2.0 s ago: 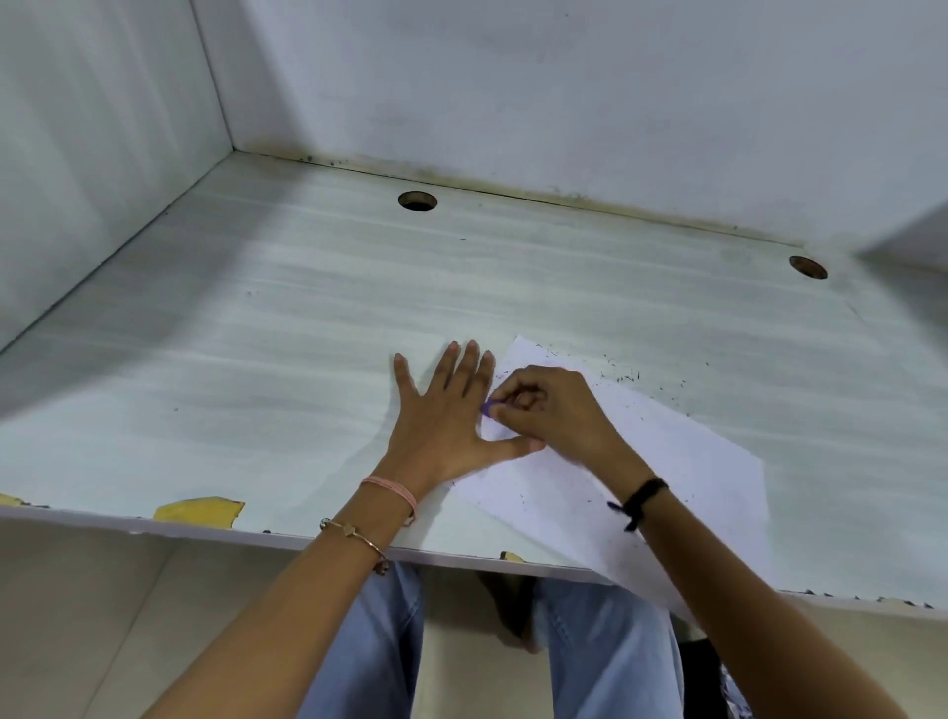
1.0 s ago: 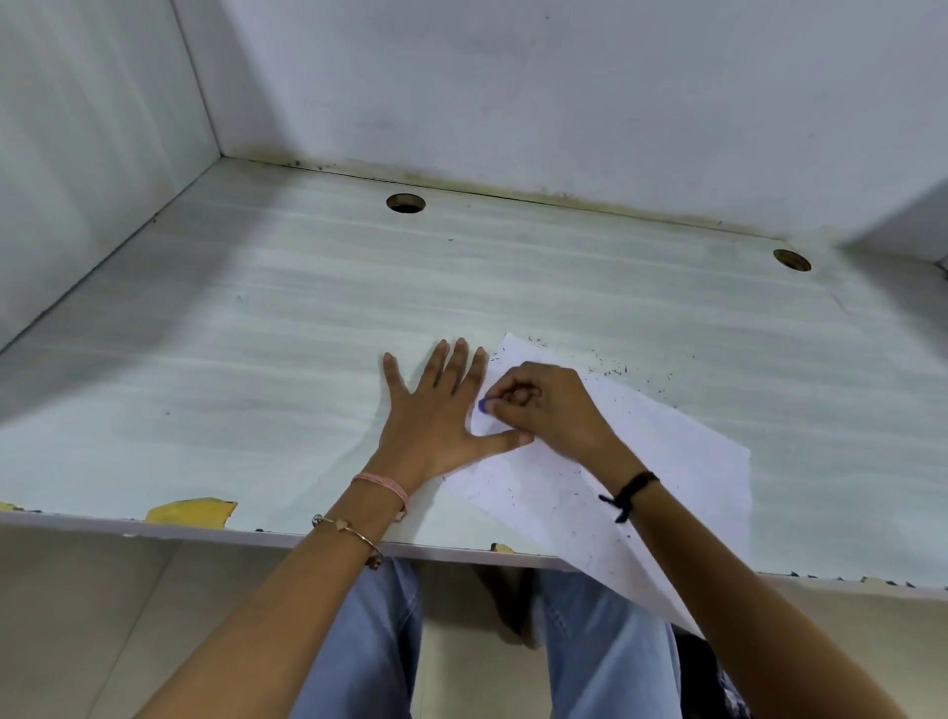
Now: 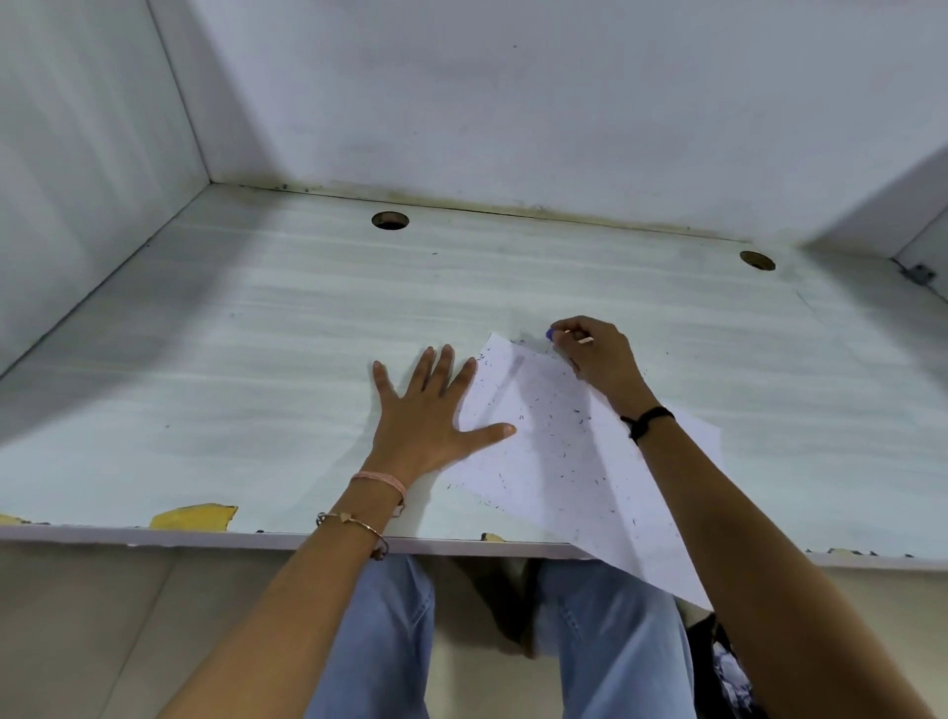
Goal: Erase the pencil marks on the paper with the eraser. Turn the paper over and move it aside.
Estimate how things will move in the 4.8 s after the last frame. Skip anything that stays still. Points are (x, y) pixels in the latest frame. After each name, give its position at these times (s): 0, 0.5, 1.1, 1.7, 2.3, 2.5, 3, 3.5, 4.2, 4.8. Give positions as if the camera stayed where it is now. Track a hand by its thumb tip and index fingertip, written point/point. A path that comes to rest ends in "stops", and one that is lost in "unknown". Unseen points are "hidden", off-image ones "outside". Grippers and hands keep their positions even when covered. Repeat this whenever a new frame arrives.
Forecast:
white sheet of paper: (575, 452) (601, 432) (605, 426) (600, 422) (598, 434) (600, 423) (623, 397) (707, 348) (747, 320) (725, 320)
small purple eraser: (550, 335) hidden hidden (600, 320) stops
left hand: (508, 425)/(471, 353) (517, 393)/(479, 342) (514, 393)/(477, 339) (513, 393)/(477, 341) (506, 385)/(475, 340) (503, 381)/(468, 338) (501, 358)/(471, 320) (552, 313)/(570, 304) (585, 313)/(575, 287) (556, 324)/(555, 334)
right hand: (560, 334)/(553, 336) (640, 345)/(638, 363) (630, 321)/(612, 315) (640, 312)/(636, 313) (679, 384)/(700, 385) (672, 420)/(725, 433) (704, 403)/(701, 385) (785, 358)/(785, 339) (784, 354)/(779, 349) (764, 357)/(763, 354)

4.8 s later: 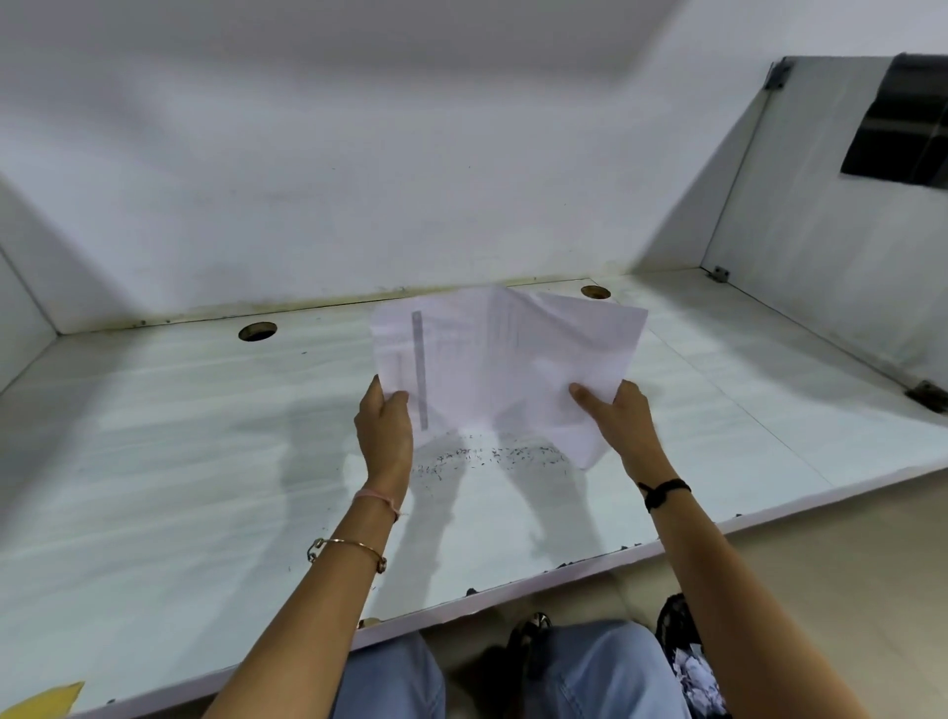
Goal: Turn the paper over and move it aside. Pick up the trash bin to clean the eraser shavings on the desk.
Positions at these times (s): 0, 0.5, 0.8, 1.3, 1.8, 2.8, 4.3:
white sheet of paper: (507, 368) (446, 372) (377, 404) (218, 451) (81, 554) (126, 560) (126, 560)
trash bin with black liner: (689, 663) (689, 663) (689, 663) (689, 663) (689, 663) (689, 663) (734, 665)
left hand: (401, 398)/(396, 408) (394, 386)/(330, 408) (332, 427)/(304, 391) (124, 471)/(56, 441) (129, 553)/(155, 503) (376, 448)/(391, 439) (698, 706)/(678, 707)
right hand: (575, 382)/(577, 379) (509, 396)/(509, 381) (488, 369)/(494, 357) (320, 437)/(317, 423) (263, 481)/(257, 475) (434, 444)/(426, 439) (752, 718)/(745, 717)

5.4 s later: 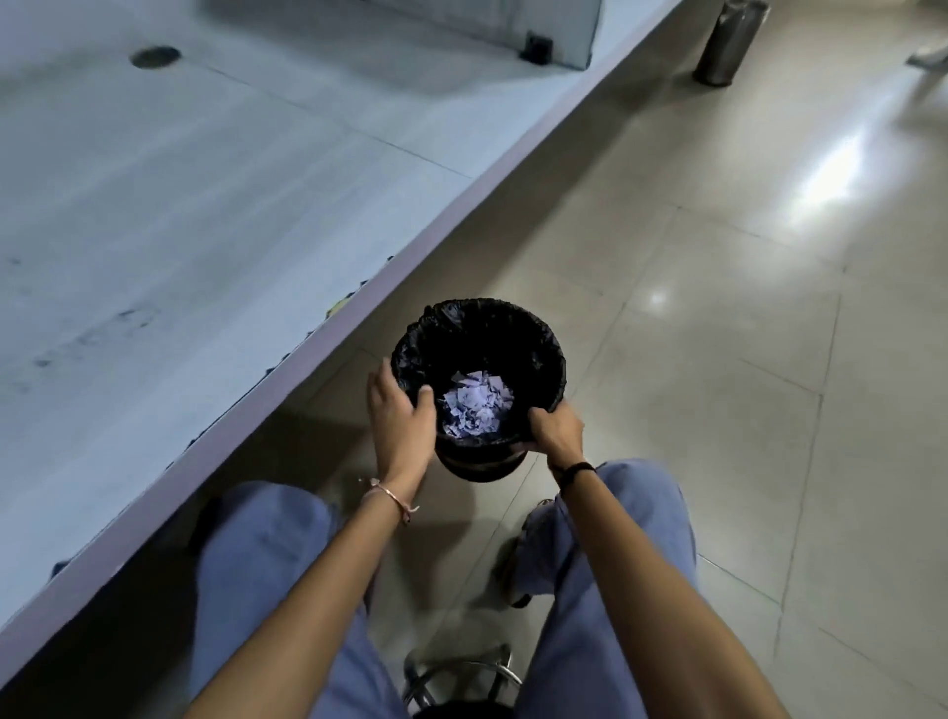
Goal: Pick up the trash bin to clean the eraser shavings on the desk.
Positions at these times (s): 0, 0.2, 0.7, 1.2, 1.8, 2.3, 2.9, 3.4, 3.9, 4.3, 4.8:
trash bin with black liner: (478, 385) (452, 413) (341, 498) (271, 559) (258, 559) (264, 551) (262, 550) (258, 557) (259, 550) (256, 551) (262, 546)
left hand: (421, 384)/(382, 359) (412, 385)/(421, 363) (56, 443)/(57, 388) outside outside outside outside outside outside outside outside
right hand: (531, 417)/(534, 406) (523, 425)/(521, 414) (435, 486)/(422, 475) (347, 545)/(339, 513) (322, 544)/(314, 502) (325, 540)/(318, 504) (321, 537)/(312, 500) (319, 532)/(309, 493) (321, 530)/(313, 488) (316, 533)/(307, 483) (326, 524)/(308, 476)

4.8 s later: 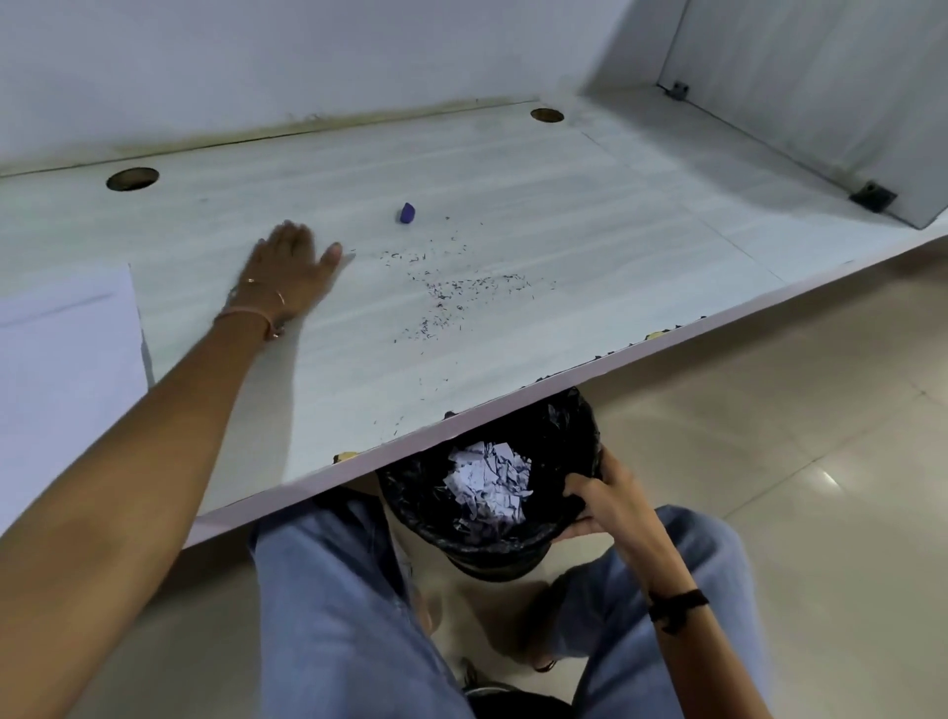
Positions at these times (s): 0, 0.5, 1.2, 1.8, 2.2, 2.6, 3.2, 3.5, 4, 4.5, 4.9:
trash bin with black liner: (492, 482) (493, 480) (508, 474) (528, 468) (540, 467) (533, 467) (538, 471) (531, 473) (513, 489) (510, 501) (506, 495)
left hand: (332, 252)/(302, 239) (424, 282)/(413, 253) (473, 230)/(458, 212) (519, 231)/(520, 202) (559, 254)/(567, 242) (559, 256)/(583, 242) (404, 261)/(402, 232) (516, 316)/(532, 288) (503, 346)/(512, 299) (578, 377)/(527, 330) (524, 362)/(473, 326)
right hand: (566, 491)/(560, 449) (567, 491)/(558, 451) (586, 489)/(578, 453) (606, 485)/(601, 456) (617, 488)/(611, 459) (610, 483)/(607, 459) (616, 492)/(612, 467) (608, 493)/(604, 464) (591, 500)/(584, 464) (580, 507)/(573, 468) (575, 507)/(569, 468)

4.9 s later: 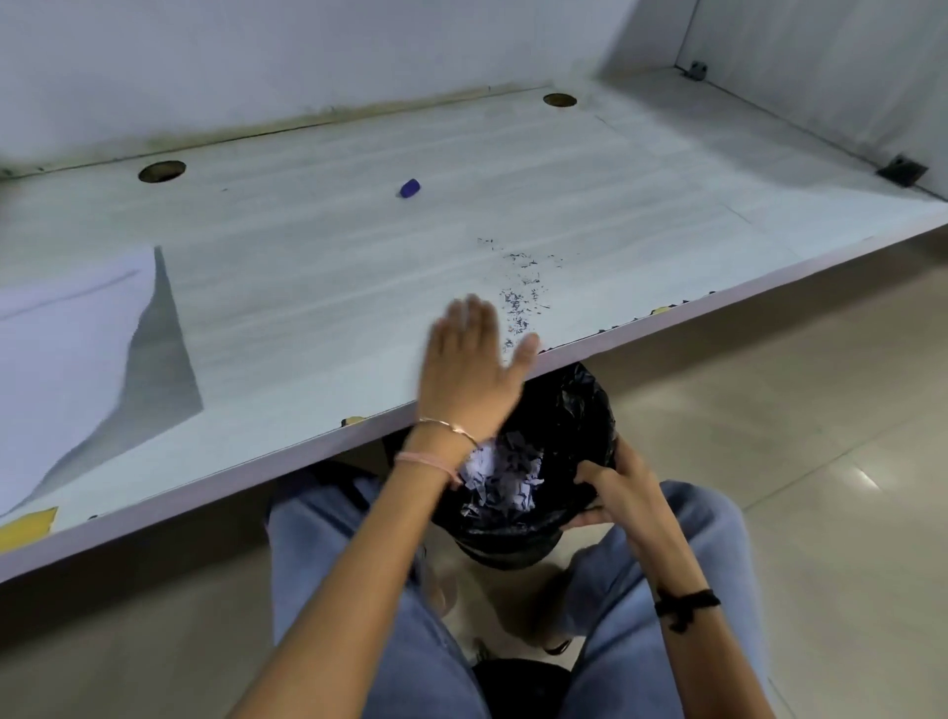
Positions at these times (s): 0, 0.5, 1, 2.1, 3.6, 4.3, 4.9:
trash bin with black liner: (511, 467) (514, 468) (513, 462) (536, 444) (576, 424) (587, 415) (596, 418)
left hand: (524, 331)/(478, 301) (564, 370)/(524, 318) (599, 378)/(564, 321) (494, 267)/(498, 244) (469, 223)/(440, 199) (525, 193)/(500, 166) (579, 234)/(578, 209)
right hand: (578, 479)/(573, 442) (582, 474)/(578, 435) (583, 465)/(580, 428) (609, 462)/(606, 424) (649, 447)/(647, 418) (656, 439)/(656, 413) (665, 445)/(666, 419)

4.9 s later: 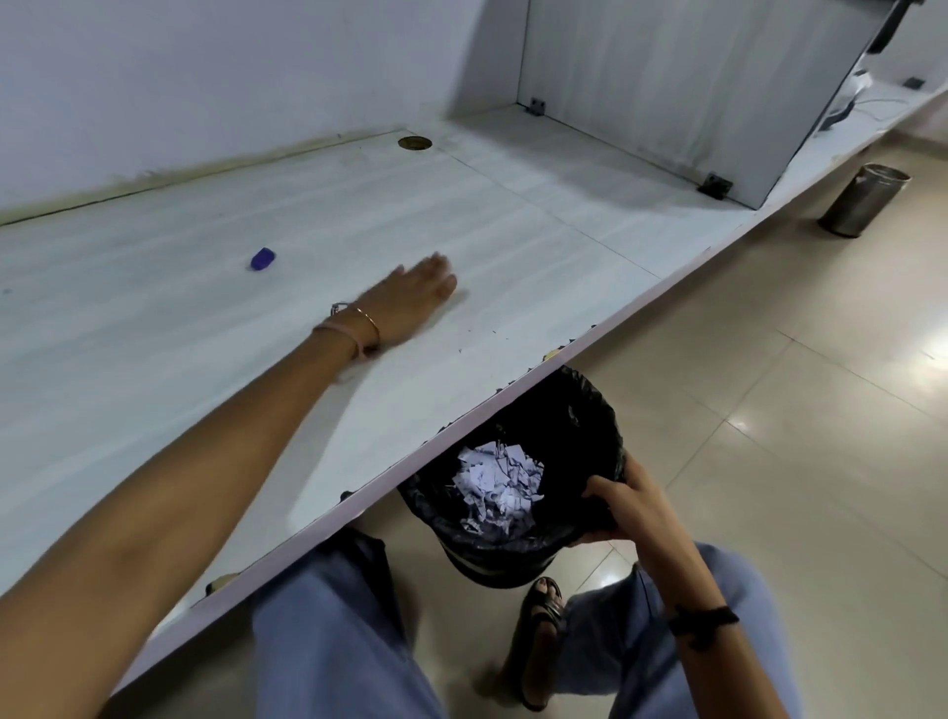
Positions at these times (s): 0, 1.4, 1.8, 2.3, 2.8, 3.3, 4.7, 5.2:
trash bin with black liner: (512, 477) (516, 496) (515, 491) (521, 485) (537, 475) (524, 482) (454, 525) (476, 510)
left hand: (457, 290)/(452, 261) (570, 492)/(577, 403) (437, 343)/(374, 301) (419, 314)/(372, 280) (560, 437)/(561, 367) (540, 378)/(506, 324) (326, 327)/(266, 295) (515, 450)/(507, 365)
right hand: (584, 490)/(579, 463) (591, 502)/(581, 466) (591, 506)/(586, 477) (596, 500)/(589, 470) (609, 493)/(601, 460) (599, 501)/(592, 465) (528, 516)/(513, 479) (550, 513)/(539, 473)

